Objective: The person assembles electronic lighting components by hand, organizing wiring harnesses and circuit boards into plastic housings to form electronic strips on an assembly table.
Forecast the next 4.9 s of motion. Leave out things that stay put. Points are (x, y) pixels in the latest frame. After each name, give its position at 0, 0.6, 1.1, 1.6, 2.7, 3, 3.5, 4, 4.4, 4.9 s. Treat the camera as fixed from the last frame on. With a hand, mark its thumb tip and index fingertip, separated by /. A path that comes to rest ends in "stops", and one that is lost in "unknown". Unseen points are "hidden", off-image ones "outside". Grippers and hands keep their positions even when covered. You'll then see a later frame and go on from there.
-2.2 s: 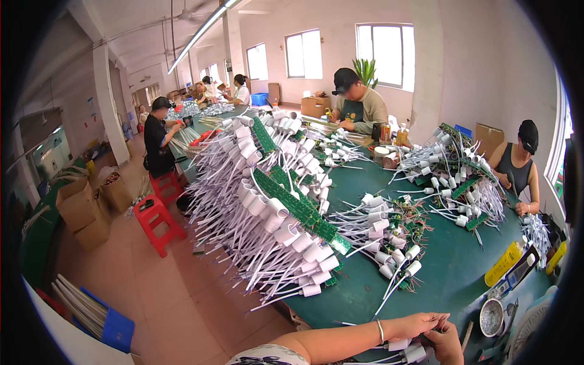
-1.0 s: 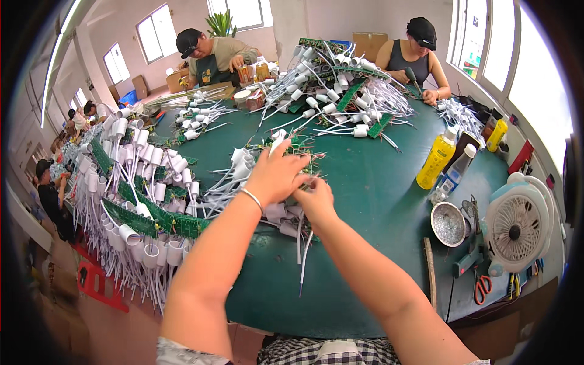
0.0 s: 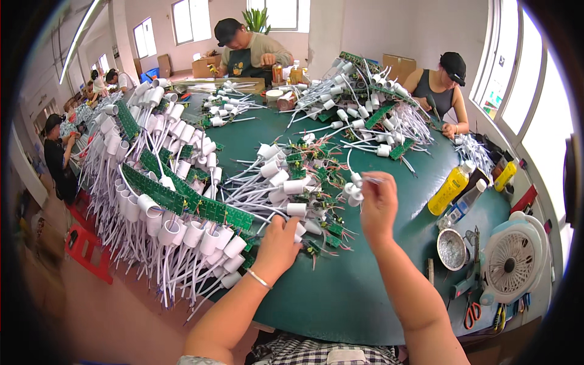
single white housing with wire and small board: (354, 190) (355, 181) (306, 180) hidden hidden hidden hidden hidden hidden hidden
long green circuit strip with white housings: (182, 203) (182, 203) (182, 203) (182, 203) (316, 327) (341, 327) (335, 319) (345, 314) (346, 314) (352, 321)
left hand: (297, 246)/(295, 221) (313, 232)/(299, 221) (308, 228)/(294, 226) (167, 239)/(144, 229) (267, 359)/(261, 354) (294, 356)/(279, 330) (287, 321)/(284, 313) (328, 299)/(327, 292) (327, 296)/(322, 279) (340, 304)/(333, 287)
right hand: (357, 186)/(357, 180) (357, 186)/(365, 171) (326, 179)/(324, 162) (204, 188)/(205, 188) (375, 331)/(384, 330) (387, 305)/(391, 301) (379, 321)/(387, 312) (367, 327)/(390, 284) (360, 304)/(358, 271) (363, 290)/(348, 291)

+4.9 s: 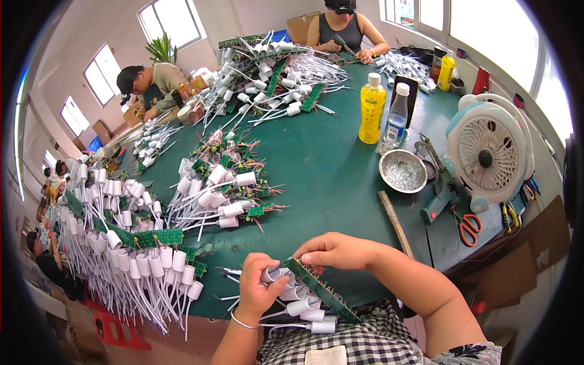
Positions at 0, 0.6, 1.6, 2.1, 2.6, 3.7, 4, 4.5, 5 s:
long green circuit strip with white housings: (321, 290) (329, 294) (333, 289) (333, 293) (334, 294) (322, 307) (321, 304) (311, 308) (332, 318)
left hand: (291, 278)/(275, 264) (311, 276)/(300, 263) (314, 273)/(309, 253) (310, 277)/(302, 263) (304, 275)/(300, 266) (311, 278)/(310, 267) (315, 279)/(314, 263) (306, 300)/(310, 289) (303, 320)/(305, 325)
right hand: (300, 257)/(293, 262) (354, 249)/(354, 251) (355, 238)/(351, 228) (358, 237)/(352, 233) (328, 275)/(321, 271) (342, 280)/(322, 277) (345, 286)/(334, 278) (355, 321)/(358, 314) (320, 317)/(303, 308)

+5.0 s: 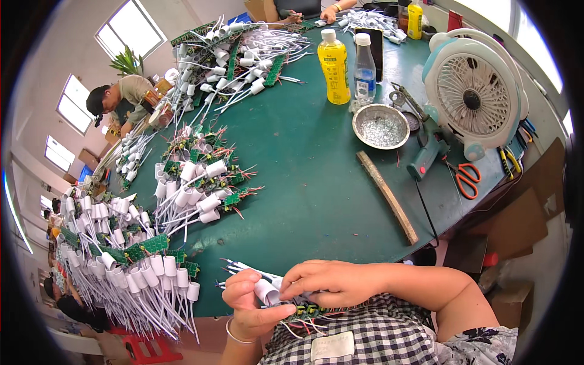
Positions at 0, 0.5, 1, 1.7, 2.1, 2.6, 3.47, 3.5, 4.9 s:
long green circuit strip with white housings: (308, 308) (317, 301) (308, 303) (311, 285) (313, 287) (315, 286) (292, 301) (293, 300) (302, 289)
left hand: (294, 306)/(292, 313) (290, 297)/(284, 293) (288, 293)/(279, 287) (301, 248)/(297, 242) (303, 248)/(300, 241) (299, 246)/(297, 240) (256, 291)/(260, 266) (259, 289)/(261, 264) (277, 270)/(269, 249)
right hand: (307, 302)/(287, 295) (360, 293)/(350, 285) (328, 308)/(323, 296) (370, 271)/(364, 252) (323, 298)/(324, 284) (343, 306)/(330, 288) (346, 326)/(317, 308) (345, 328)/(319, 309) (352, 311)/(351, 306)

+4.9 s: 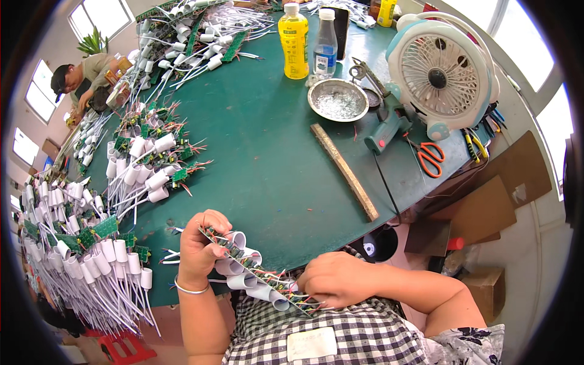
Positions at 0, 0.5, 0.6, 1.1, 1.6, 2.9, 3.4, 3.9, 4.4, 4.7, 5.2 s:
long green circuit strip with white housings: (257, 274) (254, 237) (251, 233) (247, 221) (255, 200) (252, 190) (271, 215) stops
short green circuit strip section with white housings: hidden hidden hidden hidden hidden hidden (223, 173) (183, 152) (172, 146) (195, 125) (197, 124)
left hand: (229, 252)/(220, 230) (214, 203)/(205, 200) (209, 201)/(201, 199) (205, 198)/(192, 196) (231, 188)/(216, 189) (237, 174)/(232, 176) (206, 163)/(197, 161) (177, 149)/(181, 123) (173, 136)/(179, 116) (188, 121)/(189, 104) (183, 123)/(188, 78)
right hand: (315, 297)/(313, 291) (308, 248)/(295, 234) (304, 244)/(290, 237) (266, 204)/(259, 188) (254, 150)/(254, 138) (284, 216)/(279, 197) (272, 175)/(264, 166) (207, 141)/(201, 130) (185, 137)/(189, 127) (196, 119)/(202, 116) (200, 131)/(202, 115)

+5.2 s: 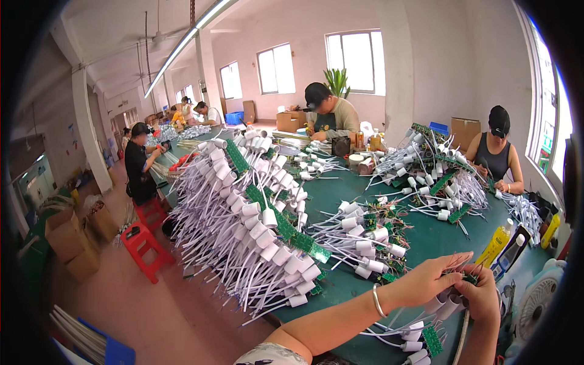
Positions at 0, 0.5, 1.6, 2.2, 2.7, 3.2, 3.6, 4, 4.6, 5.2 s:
long green circuit strip with white housings: (431, 339) (431, 339) (431, 339) (431, 339) (431, 339) (430, 340) (435, 337) (435, 331) (435, 323) (427, 325)
short green circuit strip section with white housings: (464, 281) (461, 274) (435, 286) (416, 180) (372, 209) (376, 204) stops
left hand: (460, 276)/(469, 253) (457, 262)/(458, 249) (436, 280)/(439, 251) (421, 187)/(413, 145) (381, 217)/(371, 201) (426, 323)/(419, 318) (427, 330)/(427, 329) (437, 324)/(441, 320) (430, 318)/(436, 314) (426, 317)/(431, 311)
right hand: (457, 282)/(457, 272) (452, 270)/(456, 263) (424, 290)/(426, 272) (408, 179)/(418, 174) (431, 235)/(426, 230) (438, 362)/(445, 360) (431, 351)/(440, 340) (441, 330)/(442, 326) (427, 326)/(432, 318) (416, 328)/(418, 321)

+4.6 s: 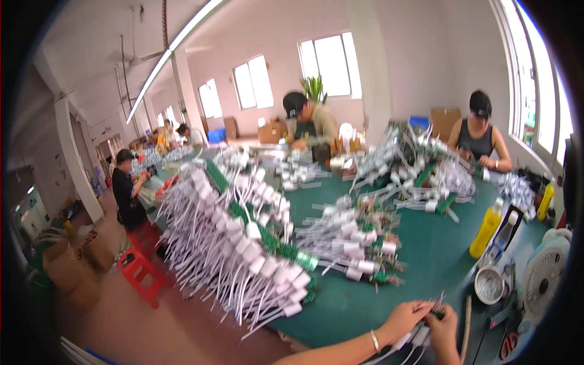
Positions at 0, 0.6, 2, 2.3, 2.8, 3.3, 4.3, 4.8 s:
long green circuit strip with white housings: (432, 315) (424, 318) (408, 312) (405, 308) (411, 313) (411, 318) (343, 158) (348, 205)
left hand: (427, 310)/(433, 306) (423, 310)/(428, 303) (401, 305)/(404, 296) (404, 306)/(405, 291) (423, 320)/(428, 292) (424, 319)/(425, 305) (355, 166)/(362, 163) (357, 215)/(361, 190)
right hand: (426, 319)/(430, 310) (415, 322)/(416, 315) (401, 311)/(402, 306) (401, 307)/(401, 304) (415, 304)/(413, 304) (414, 304)/(414, 308) (421, 328)/(422, 332) (422, 327)/(423, 330)

